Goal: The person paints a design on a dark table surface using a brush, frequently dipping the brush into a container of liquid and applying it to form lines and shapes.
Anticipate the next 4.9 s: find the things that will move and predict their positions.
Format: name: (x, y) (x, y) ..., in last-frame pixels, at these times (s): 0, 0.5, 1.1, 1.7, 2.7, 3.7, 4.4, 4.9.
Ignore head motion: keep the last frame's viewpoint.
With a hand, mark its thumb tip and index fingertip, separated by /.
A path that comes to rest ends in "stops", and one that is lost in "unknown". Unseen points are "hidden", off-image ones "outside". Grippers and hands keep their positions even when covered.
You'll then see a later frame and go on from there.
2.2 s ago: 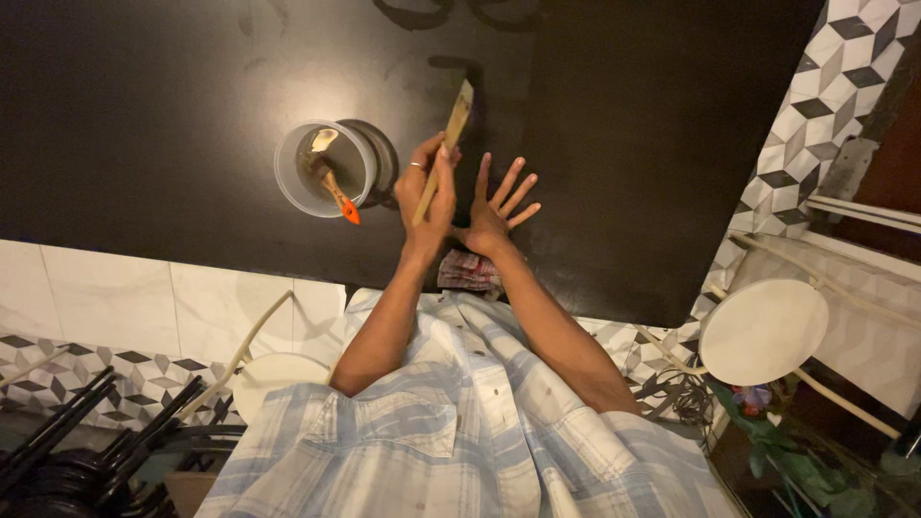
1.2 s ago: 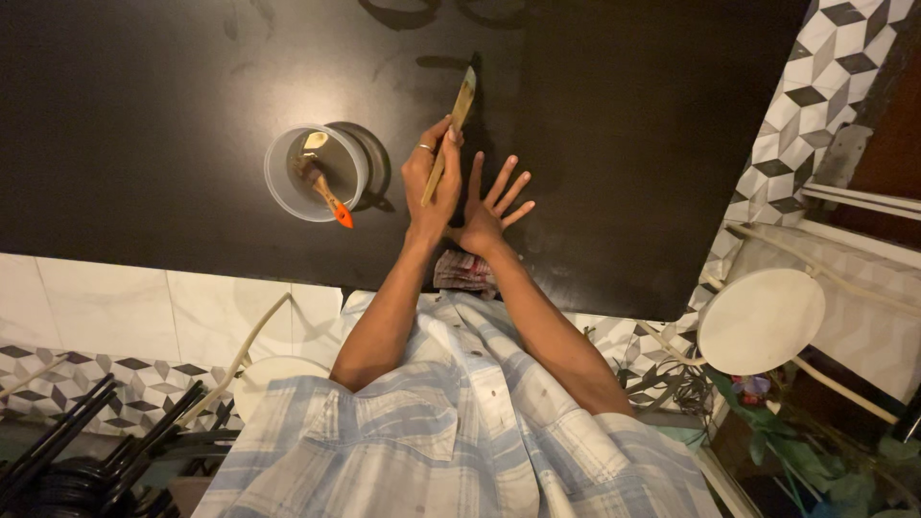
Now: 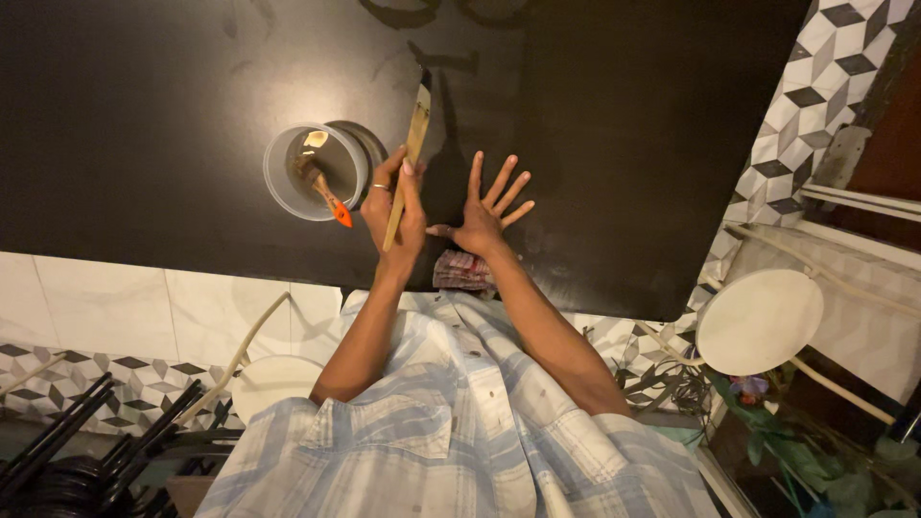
long wooden-handled paintbrush: (409, 158) (366, 165) (405, 151) (458, 123) (351, 136) (264, 210) (230, 194) (201, 168)
clear round plastic container: (315, 173) (315, 173) (315, 173) (315, 173) (315, 173) (315, 173) (274, 152) (249, 136)
left hand: (405, 166)/(403, 150) (365, 184)/(356, 156) (405, 151)/(403, 132) (461, 124)/(458, 102) (348, 138)/(345, 123) (251, 205)/(259, 193) (219, 187)/(236, 179) (199, 158)/(204, 149)
right hand: (426, 235)/(486, 155) (427, 232)/(486, 155) (429, 231)/(490, 153) (434, 229)/(488, 153) (429, 232)/(491, 155) (421, 225)/(479, 150) (316, 194)/(336, 146) (316, 186)/(319, 146)

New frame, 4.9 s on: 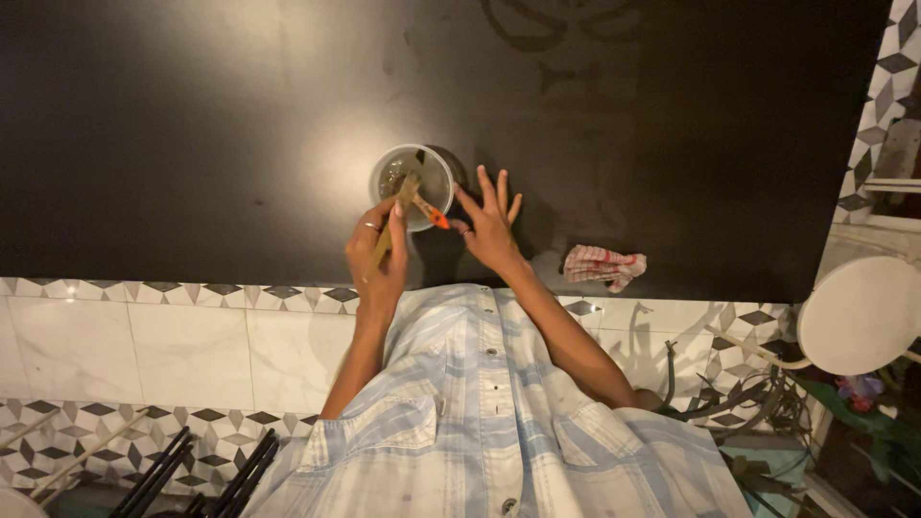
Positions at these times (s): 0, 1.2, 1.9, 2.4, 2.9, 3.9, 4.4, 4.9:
long wooden-handled paintbrush: (394, 219) (462, 49) (463, 22) (464, 113) (462, 172) (498, 202) (502, 202) (555, 194)
left hand: (395, 210)/(394, 201) (467, 58)/(457, 29) (470, 31)/(463, 1) (468, 124)/(462, 96) (465, 182)/(461, 158) (504, 211)/(504, 185) (506, 209)/(504, 184) (557, 209)/(560, 176)
right hand: (454, 225)/(455, 188) (569, 178)/(572, 154) (568, 181)/(572, 155) (568, 183)/(572, 158) (565, 186)/(570, 162) (562, 185)/(575, 162) (561, 185)/(573, 169) (548, 187)/(559, 181)

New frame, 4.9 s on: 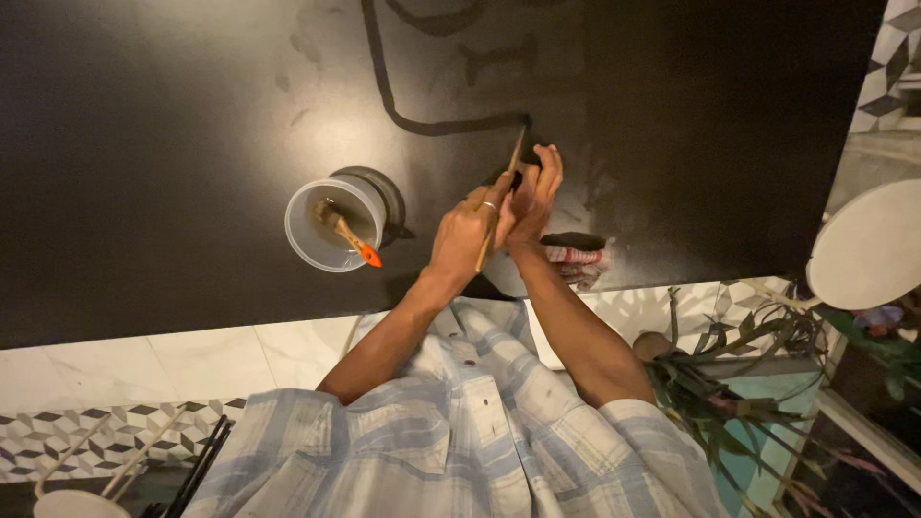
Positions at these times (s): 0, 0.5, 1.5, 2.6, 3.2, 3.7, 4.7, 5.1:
long wooden-handled paintbrush: (504, 193) (544, 162) (495, 180) outside (539, 133) (531, 155) (434, 209) (317, 309)
left hand: (508, 208)/(507, 172) (545, 178)/(544, 158) (500, 192)/(504, 161) outside (540, 144)/(545, 113) (531, 170)/(534, 142) (429, 217)/(431, 190) (303, 294)/(328, 287)
right hand: (511, 172)/(522, 164) (548, 173)/(536, 144) (496, 172)/(509, 163) (485, 180)/(491, 167) (478, 174)/(504, 148) (502, 184)/(507, 158) (516, 184)/(524, 169) (521, 183)/(530, 169)

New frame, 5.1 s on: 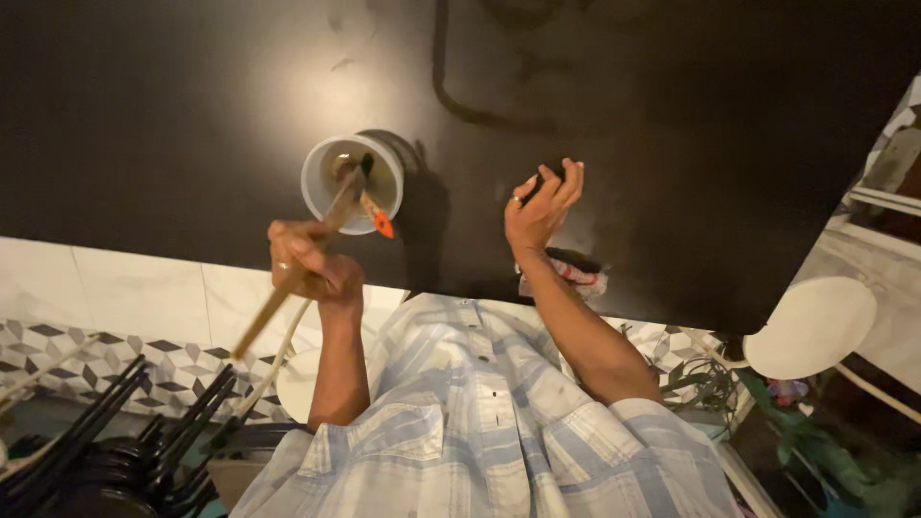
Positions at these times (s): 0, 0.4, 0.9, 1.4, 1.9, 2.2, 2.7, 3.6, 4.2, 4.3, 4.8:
long wooden-handled paintbrush: (311, 252) (338, 224) (346, 252) (329, 242) (299, 244) (336, 203) (472, 81) (451, 61) (460, 80) (462, 90) (460, 81)
left hand: (302, 231)/(327, 231) (333, 205)/(345, 213) (347, 229)/(360, 228) (329, 216)/(350, 213) (275, 231)/(309, 224) (318, 197)/(339, 187) (480, 69)/(476, 47) (460, 49)/(459, 33) (469, 65)/(466, 53) (473, 71)/(469, 56) (468, 70)/(466, 48)
right hand: (533, 179)/(546, 167) (531, 182)/(545, 170) (531, 181)/(544, 170) (528, 182)/(541, 170) (532, 182)/(544, 169) (531, 182)/(538, 150) (523, 188)/(528, 150) stops

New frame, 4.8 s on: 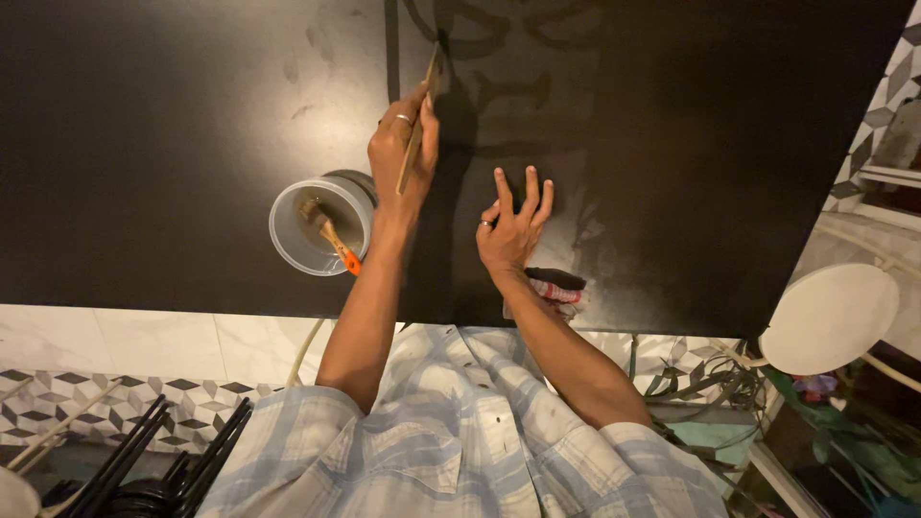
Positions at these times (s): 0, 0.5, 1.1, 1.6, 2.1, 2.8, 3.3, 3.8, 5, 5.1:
long wooden-handled paintbrush: (420, 115) (421, 110) (423, 135) (437, 100) (468, 124) (563, 87) (582, 76) (570, 102) (564, 126) (545, 148)
left hand: (426, 104)/(423, 84) (428, 98)/(425, 82) (429, 128)/(423, 105) (443, 90)/(440, 70) (474, 114)/(468, 94) (573, 83)/(572, 54) (590, 78)/(593, 37) (577, 101)/(580, 68) (569, 128)/(569, 96) (548, 153)/(546, 120)
right hand: (499, 206)/(497, 173) (495, 206)/(495, 172) (491, 216)/(494, 173) (495, 209)/(496, 173) (498, 208)/(498, 170) (480, 210)/(506, 181) (479, 210)/(505, 183) (481, 206)/(507, 176) (485, 202)/(503, 169) (491, 192)/(511, 165)

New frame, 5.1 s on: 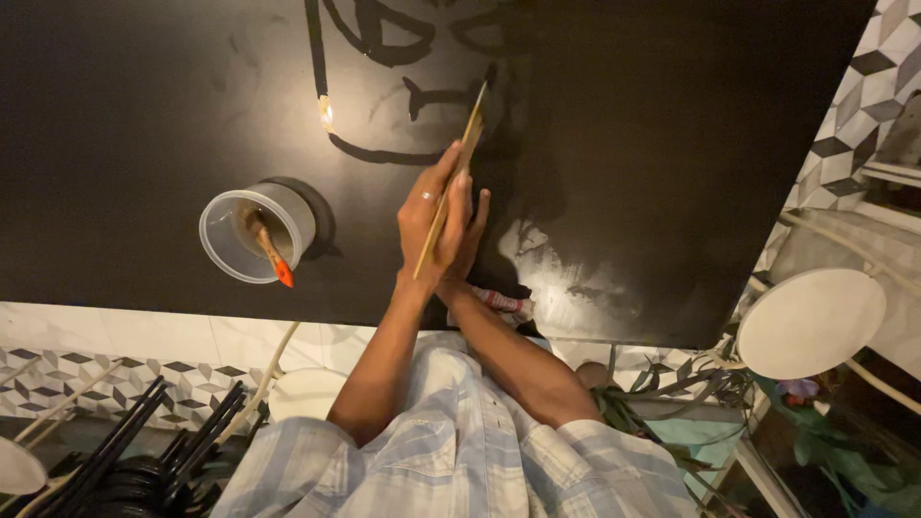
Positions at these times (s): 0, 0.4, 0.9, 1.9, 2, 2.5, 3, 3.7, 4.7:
long wooden-handled paintbrush: (455, 173) (421, 235) (407, 236) (376, 182) (377, 181) (373, 177) (376, 192) (387, 209) (298, 302)
left hand: (458, 177)/(456, 146) (432, 236)/(421, 209) (414, 238)/(400, 210) (378, 172)/(370, 152) (379, 172)/(373, 151) (376, 168)/(368, 146) (376, 182)/(371, 161) (388, 204)/(382, 184) (295, 288)/(290, 273)
right hand: (427, 205)/(443, 180) (430, 212)/(437, 191) (441, 218)/(446, 186) (454, 222)/(450, 189) (453, 222)/(450, 189) (452, 221)/(448, 188) (452, 221)/(447, 186) (454, 220)/(450, 186) (464, 226)/(462, 195)

